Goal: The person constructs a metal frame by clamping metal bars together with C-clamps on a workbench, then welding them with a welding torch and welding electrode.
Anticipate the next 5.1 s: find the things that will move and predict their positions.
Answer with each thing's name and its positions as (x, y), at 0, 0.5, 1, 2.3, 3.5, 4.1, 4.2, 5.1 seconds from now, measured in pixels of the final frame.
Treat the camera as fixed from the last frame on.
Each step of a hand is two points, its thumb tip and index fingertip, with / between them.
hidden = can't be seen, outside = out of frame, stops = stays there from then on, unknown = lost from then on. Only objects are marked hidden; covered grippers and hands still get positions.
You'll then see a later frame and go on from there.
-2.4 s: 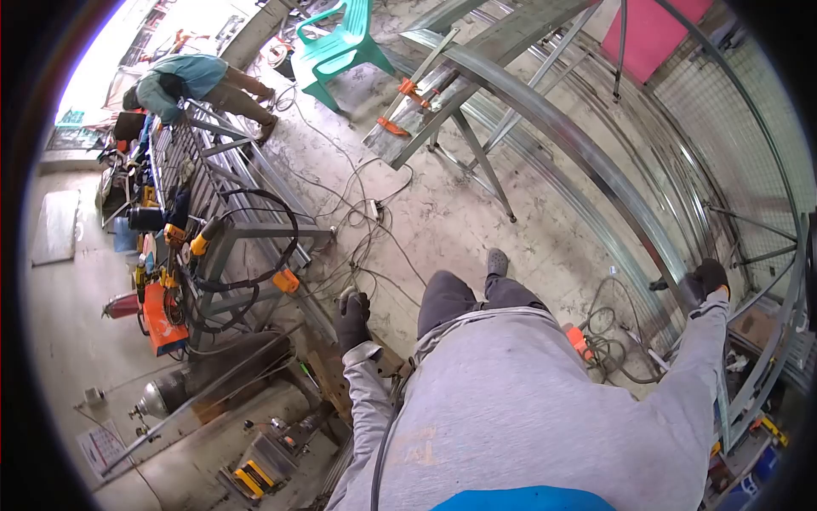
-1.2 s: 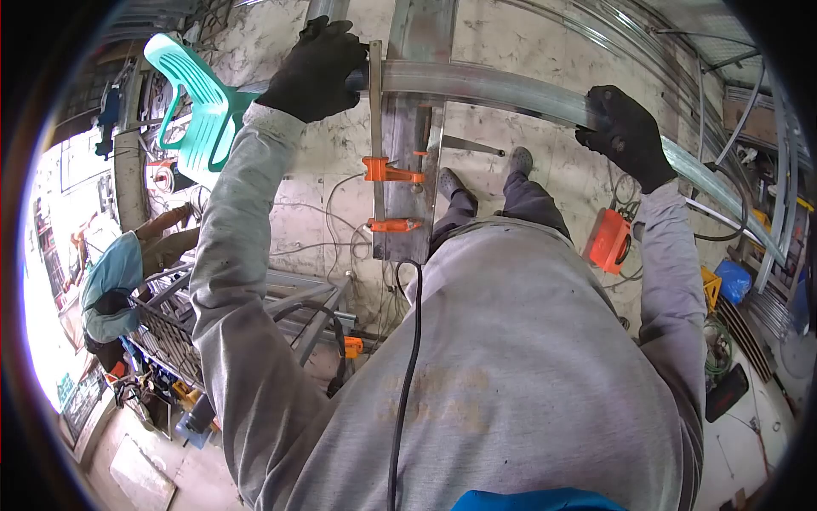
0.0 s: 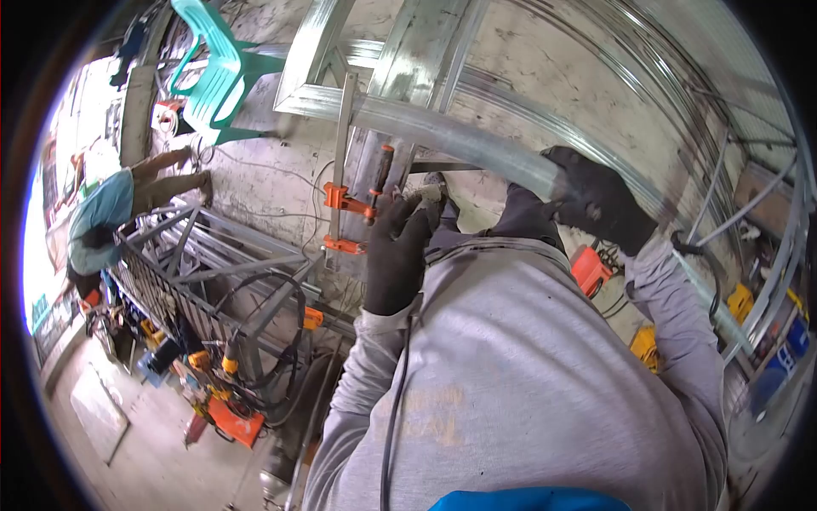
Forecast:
orange-jawed bar clamp: (340, 194) (340, 194) (340, 194) (334, 198) (466, 163) (491, 155) (496, 151) (519, 152)
welded rectangular metal frame: (479, 143) (537, 138) (519, 135) (520, 139) (612, 171) (634, 175) (640, 179) (631, 149)
small metal piece: (421, 194) (469, 177) (475, 176) hidden hidden hidden hidden hidden
left hand: (423, 208)/(430, 192) (487, 184)/(484, 172) (499, 170)/(502, 166) (361, 202)/(328, 194) (459, 148)/(454, 146) (485, 150)/(477, 146) (497, 141)/(486, 141) (514, 185)/(510, 162)
right hand: (554, 207)/(550, 154) (557, 212)/(557, 167) (551, 208)/(554, 171) (558, 207)/(558, 172) (541, 199)/(553, 157) (541, 200)/(555, 159) (542, 205)/(556, 161) (551, 197)/(545, 160)

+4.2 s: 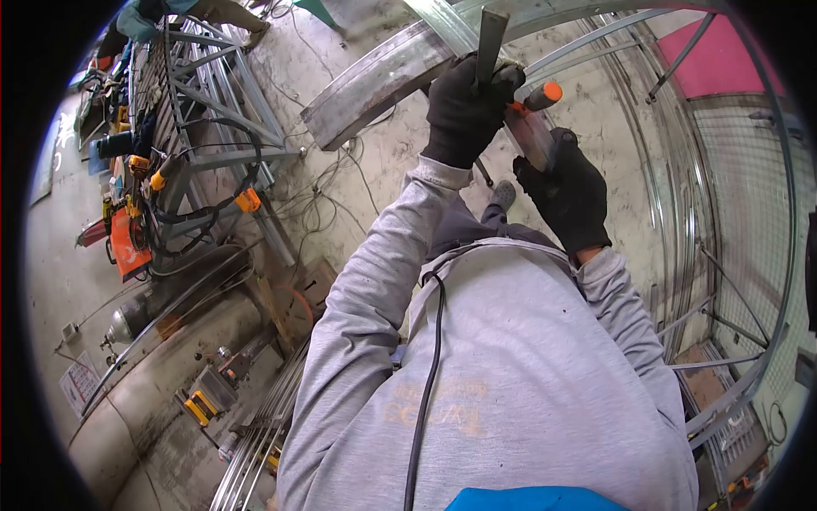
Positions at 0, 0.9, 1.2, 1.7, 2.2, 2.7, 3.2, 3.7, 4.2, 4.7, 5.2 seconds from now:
orange-jawed bar clamp: (508, 100) (523, 109) (518, 108) stops
welded rectangular metal frame: (625, 134) (626, 95) (654, 88) (654, 88) (654, 88) (654, 88) (654, 88) (618, 79) (625, 37) stops
small metal piece: hidden hidden hidden hidden hidden hidden hidden (439, 78) (400, 13) (308, 84) (319, 245)
left hand: (515, 78)/(505, 77) (505, 124)/(514, 102) (504, 122)/(510, 106) (502, 120)/(514, 104) (499, 121)/(506, 105) (500, 124)/(504, 109) (501, 120)/(507, 99) (466, 82)/(453, 78) (433, 6)/(409, 12) (308, 95)/(331, 73) (314, 244)/(322, 234)
right hand: (518, 163)/(553, 140) (530, 163)/(544, 129) (575, 121)/(569, 75) (555, 120)/(560, 76) (547, 118)/(554, 87) (542, 108)/(538, 89) (537, 101)/(544, 84) (535, 190)/(558, 162) (553, 176)/(580, 163) (552, 179)/(579, 146) (539, 169)/(561, 154)

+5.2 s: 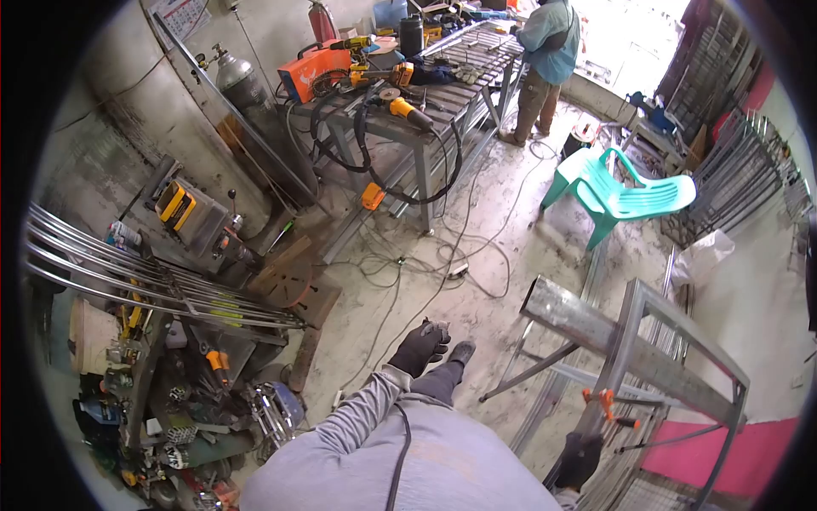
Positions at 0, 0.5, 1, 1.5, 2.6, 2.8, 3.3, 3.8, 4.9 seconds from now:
small metal piece: (440, 330) (419, 310) (394, 208) (464, 142) (477, 29) (469, 33) (442, 35) (442, 46) (439, 46)
left hand: (444, 327)/(447, 327) (423, 308)/(425, 316) (398, 205)/(403, 211) (467, 139)/(470, 144) (484, 32)/(478, 30) (476, 37)/(469, 33) (449, 40)/(441, 36) (445, 46)/(439, 46) (445, 47)/(441, 48)
right hand: (572, 436)/(587, 439) (534, 397)/(541, 383) (373, 168)/(349, 143) (454, 88)/(439, 75) (504, 14)/(503, 13) (491, 16)/(491, 18) (471, 30)/(472, 29) stops

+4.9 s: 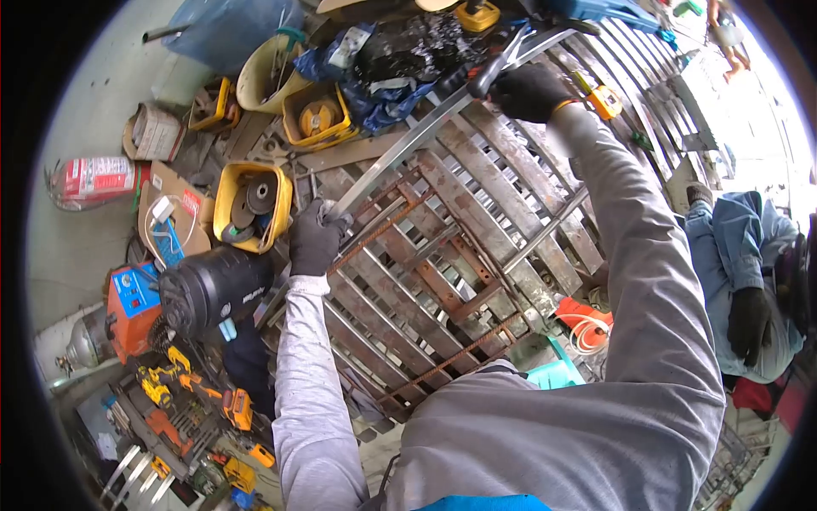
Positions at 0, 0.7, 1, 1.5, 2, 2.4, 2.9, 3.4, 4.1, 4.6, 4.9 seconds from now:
orange-jawed bar clamp: (483, 74) (490, 102) (498, 116) (493, 104) (461, 110) (473, 135) (358, 303) (281, 437) outside (502, 495) (504, 507)
left hand: (346, 217)/(337, 211) (347, 218)/(339, 212) (348, 219)/(336, 213) (348, 218)/(335, 212) (350, 220)/(339, 216) (352, 217)/(341, 213) (337, 207)/(327, 200) (299, 491)/(281, 464) outside outside outside
right hand: (505, 100)/(505, 96) (507, 110)/(526, 123) (518, 126)/(538, 126) (520, 107)/(501, 97) (461, 100)/(468, 99) (451, 104)/(475, 98) (536, 87)/(540, 73) (316, 456)/(292, 424) (382, 500)/(376, 495) outside outside

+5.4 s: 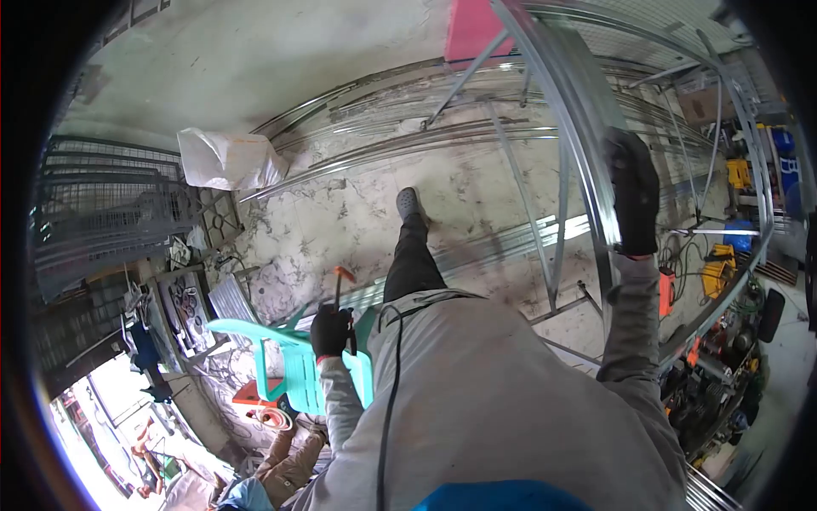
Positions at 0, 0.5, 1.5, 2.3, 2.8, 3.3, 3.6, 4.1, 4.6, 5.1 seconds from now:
orange-jawed bar clamp: (340, 307) (309, 148) outside outside outside outside outside (622, 6) (618, 6) (614, 3)
welded rectangular metal frame: (664, 166) (664, 166) (619, 68) (608, 33) (620, 36) (628, 49) (629, 49) (621, 46) (622, 54) (621, 55)
left hand: (349, 318)/(345, 317) (315, 138)/(313, 140) outside outside outside outside (623, 6)/(620, 15) (625, 11)/(621, 22) (619, 10)/(613, 20) (614, 8)/(610, 16)
right hand: (618, 159)/(615, 138) (623, 27)/(627, 33) (587, 10)/(616, 37) (588, 2)/(612, 21) (589, 4)/(606, 20) (592, 11)/(608, 28) (591, 7)/(605, 25) outside/(590, 19) stops

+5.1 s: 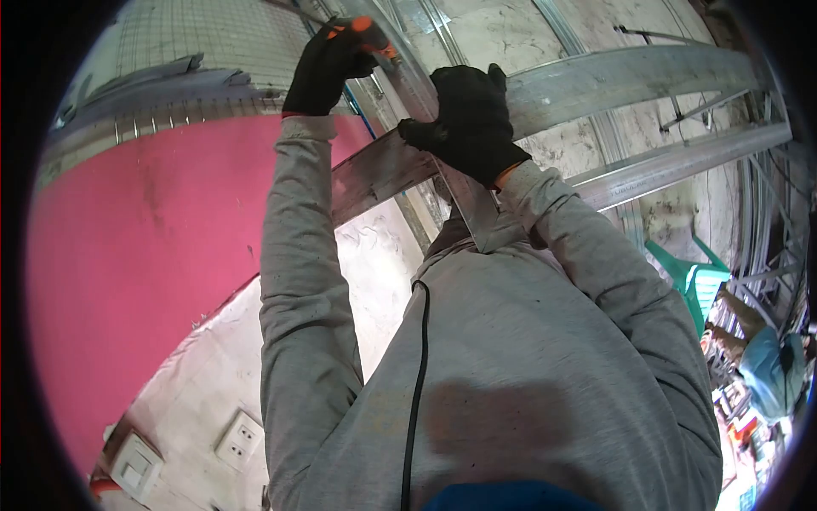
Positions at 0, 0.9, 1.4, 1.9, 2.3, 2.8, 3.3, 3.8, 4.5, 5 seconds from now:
orange-jawed bar clamp: (357, 36) (365, 57) (370, 54) (374, 51) (368, 50) (368, 51) (363, 56) (374, 59) (380, 74) (381, 79)
welded rectangular metal frame: (574, 64) (575, 76) (575, 76) (575, 76) (575, 76) (586, 34) stops
left hand: (357, 32)/(370, 35) (376, 53)/(384, 40) unknown
right hand: (409, 131)/(437, 83) (281, 58)/(309, 40) unknown

